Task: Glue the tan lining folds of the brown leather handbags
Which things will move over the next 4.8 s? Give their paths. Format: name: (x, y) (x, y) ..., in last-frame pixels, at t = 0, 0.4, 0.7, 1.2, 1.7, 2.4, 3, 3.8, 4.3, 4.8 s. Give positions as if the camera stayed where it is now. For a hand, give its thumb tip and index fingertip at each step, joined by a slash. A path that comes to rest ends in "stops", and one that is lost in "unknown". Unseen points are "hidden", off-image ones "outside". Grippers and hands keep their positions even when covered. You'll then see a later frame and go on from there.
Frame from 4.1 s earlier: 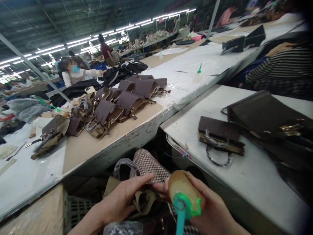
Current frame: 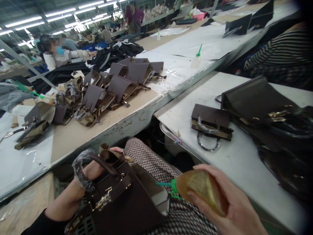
brown leather handbag with tan lining: (128, 201) (126, 188) (124, 178) (131, 168) (132, 174) (130, 186) (129, 188) (129, 186) (131, 184) (132, 183)
amber glue bottle with green nozzle: (201, 190) (200, 188) (192, 171) (174, 158) (173, 163) (176, 173) (178, 171) (176, 183) (183, 189) (189, 193)
right hand: (192, 189)/(196, 170) (191, 187)/(195, 171) (186, 170)/(191, 160) (170, 159)/(175, 150) (169, 163)/(172, 155) (172, 170)/(174, 164) (175, 166)/(177, 165) (173, 176)/(172, 179) (180, 183)/(178, 180) (188, 186)/(183, 186)

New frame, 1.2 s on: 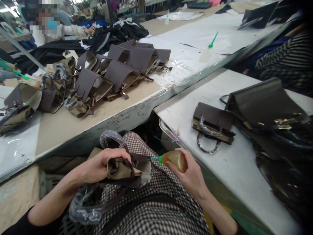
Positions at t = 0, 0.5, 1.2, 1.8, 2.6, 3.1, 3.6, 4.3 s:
brown leather handbag with tan lining: (125, 173) (126, 180) (123, 190) (121, 192) (122, 191) (124, 189) (125, 188) (126, 183)
amber glue bottle with green nozzle: (174, 161) (171, 165) (173, 176) (176, 174) (174, 188) (181, 197) (189, 203) (175, 167)
left hand: (126, 170)/(130, 169) (125, 193)/(129, 187) (122, 218)/(126, 212) (122, 219)/(125, 213) (123, 218)/(126, 210) (119, 206)/(123, 200) (120, 201)/(125, 196) (122, 197)/(127, 193)
right hand: (169, 162)/(175, 151) (168, 165)/(170, 157) (169, 173)/(172, 165) (174, 169)/(175, 167) (171, 181)/(169, 183) (180, 191)/(176, 186) (189, 197)/(181, 193) (175, 163)/(175, 160)

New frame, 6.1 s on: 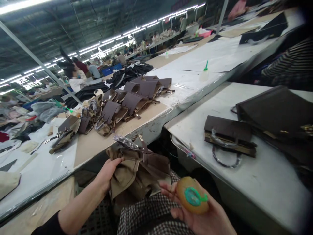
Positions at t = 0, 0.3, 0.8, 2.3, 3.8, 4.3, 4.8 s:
brown leather handbag with tan lining: (139, 176) (133, 198) (132, 198) (147, 187) (124, 190) (127, 190) (131, 189)
amber glue bottle with green nozzle: (192, 195) (178, 196) (164, 173) (185, 189) (171, 172) (179, 172) (186, 172)
left hand: (127, 159)/(126, 158) (129, 173)/(128, 168) unknown
right hand: (195, 180)/(176, 185) (183, 181)/(167, 183) (168, 161)/(159, 162) (185, 175)/(170, 181) (163, 175)/(171, 155) unknown

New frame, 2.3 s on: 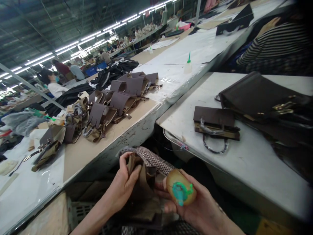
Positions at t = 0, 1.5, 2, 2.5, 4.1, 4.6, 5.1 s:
brown leather handbag with tan lining: (143, 193) (118, 201) (123, 200) (127, 198) (141, 197) (141, 192) (145, 189)
amber glue bottle with green nozzle: (181, 187) (164, 176) (173, 173) (180, 170) (185, 171) (187, 174) (196, 169)
left hand: (137, 167)/(133, 155) (116, 165)/(121, 170) unknown
right hand: (180, 172)/(166, 182) (157, 180)/(163, 156) unknown

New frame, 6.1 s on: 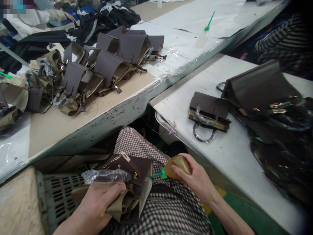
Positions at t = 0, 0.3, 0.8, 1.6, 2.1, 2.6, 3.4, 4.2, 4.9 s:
brown leather handbag with tan lining: (126, 185) (125, 188) (124, 189) (123, 189) (122, 183) (121, 182) (122, 187) (123, 187) (126, 177)
amber glue bottle with green nozzle: (178, 168) (179, 171) (183, 174) (180, 188) (181, 206) (181, 191) (181, 174) (179, 176) (195, 165)
left hand: (118, 196)/(126, 196) (118, 202)/(127, 201) (114, 205)/(124, 203) (115, 204)/(123, 201) (114, 190)/(115, 199) (117, 190)/(115, 195) (119, 207)/(126, 206) (119, 205)/(125, 202) (116, 185)/(125, 179)
right hand: (174, 164)/(177, 157) (176, 168)/(178, 161) (178, 167)/(178, 169) (174, 181)/(173, 181) (179, 219)/(177, 181) (176, 194)/(177, 171) (175, 167)/(178, 164) (172, 170)/(176, 170) (199, 160)/(190, 150)

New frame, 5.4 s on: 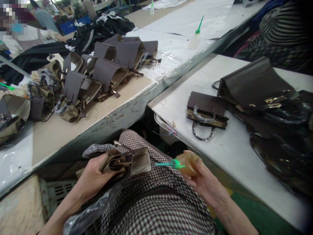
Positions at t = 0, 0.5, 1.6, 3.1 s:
brown leather handbag with tan lining: (123, 166) (126, 165) (126, 167) (122, 181)
amber glue bottle with green nozzle: (189, 163) (184, 153) (175, 149) (182, 158)
left hand: (121, 168)/(120, 164) (126, 164)/(125, 159) (125, 167)/(126, 164) (115, 192)/(122, 190)
right hand: (198, 159)/(187, 152) (183, 152)/(182, 146) (169, 150)/(172, 138) (179, 154)/(179, 150)

